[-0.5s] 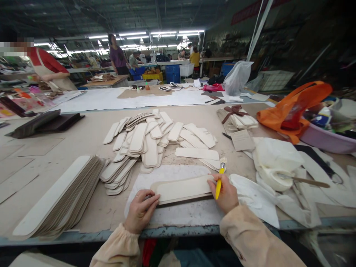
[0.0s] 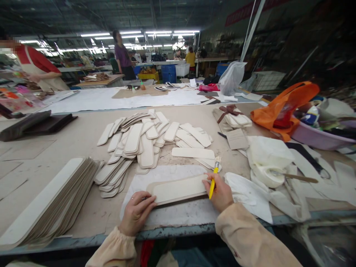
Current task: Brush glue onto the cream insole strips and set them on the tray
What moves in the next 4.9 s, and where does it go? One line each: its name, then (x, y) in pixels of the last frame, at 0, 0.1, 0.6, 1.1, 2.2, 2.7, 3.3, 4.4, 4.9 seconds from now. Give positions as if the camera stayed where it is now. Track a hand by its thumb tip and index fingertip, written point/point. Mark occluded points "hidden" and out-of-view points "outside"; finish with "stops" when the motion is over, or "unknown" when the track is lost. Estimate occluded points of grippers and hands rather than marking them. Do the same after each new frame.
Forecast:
yellow-handled glue brush: (214, 180) (213, 180) (197, 190) (210, 192) (215, 184) (234, 180) (239, 181) (231, 180) (216, 178)
cream insole strip on beige backing: (179, 190) (178, 190) (174, 190) (177, 189) (181, 189) (185, 183) (194, 182) (188, 189) (179, 190)
left hand: (152, 203)/(157, 198) (152, 203)/(157, 198) (152, 205)/(157, 198) (151, 204)/(156, 198) (162, 193)/(155, 190) (160, 175)/(156, 172) (167, 174)/(168, 168) (164, 183)/(165, 178) (160, 188)/(154, 183)
right hand: (206, 181)/(208, 180) (206, 181)/(208, 179) (192, 196)/(191, 193) (203, 193)/(203, 186) (208, 188)/(210, 181) (220, 182)/(229, 179) (227, 179)/(235, 180) (219, 180)/(228, 180) (209, 181)/(212, 177)

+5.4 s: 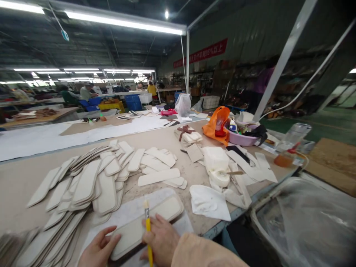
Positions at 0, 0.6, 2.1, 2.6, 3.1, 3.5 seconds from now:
yellow-handled glue brush: (149, 231) (180, 210) (183, 214) (183, 214) (179, 211) (182, 214)
cream insole strip on beige backing: (146, 226) (145, 226) (151, 213) stops
left hand: (123, 233)/(117, 229) (122, 232)/(116, 227) (136, 195)/(136, 190) (137, 194)/(138, 188) (138, 192)/(137, 188) (128, 183)/(129, 180)
right hand: (138, 261)/(141, 242) (174, 219)/(174, 211) (172, 219)/(178, 214) stops

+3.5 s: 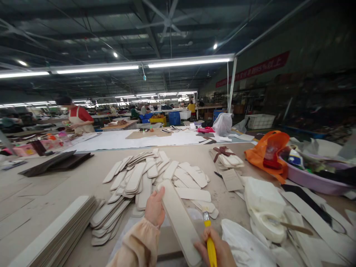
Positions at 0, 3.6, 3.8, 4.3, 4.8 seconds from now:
yellow-handled glue brush: (210, 243) (292, 224) (294, 226) (300, 228) hidden
cream insole strip on beige backing: (179, 222) hidden hidden hidden (87, 202)
right hand: (197, 242)/(206, 243) (280, 212)/(281, 223) (293, 215)/(287, 226) (288, 215)/(290, 231) unknown

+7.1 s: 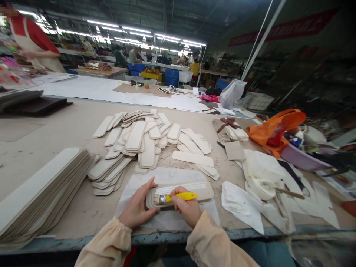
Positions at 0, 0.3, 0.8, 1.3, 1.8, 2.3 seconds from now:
yellow-handled glue brush: (176, 197) (194, 197) (228, 191) (229, 192) (265, 187) (273, 189)
left hand: (155, 206)/(153, 179) (155, 204)/(154, 179) (156, 204)/(154, 179) (155, 203)/(155, 181) (160, 173)/(159, 167) (184, 155)/(181, 152)
right hand: (173, 197)/(171, 197) (193, 196)/(190, 196) (224, 190)/(221, 191) (225, 191)/(223, 191) (263, 184)/(258, 183) (271, 185)/(265, 184)

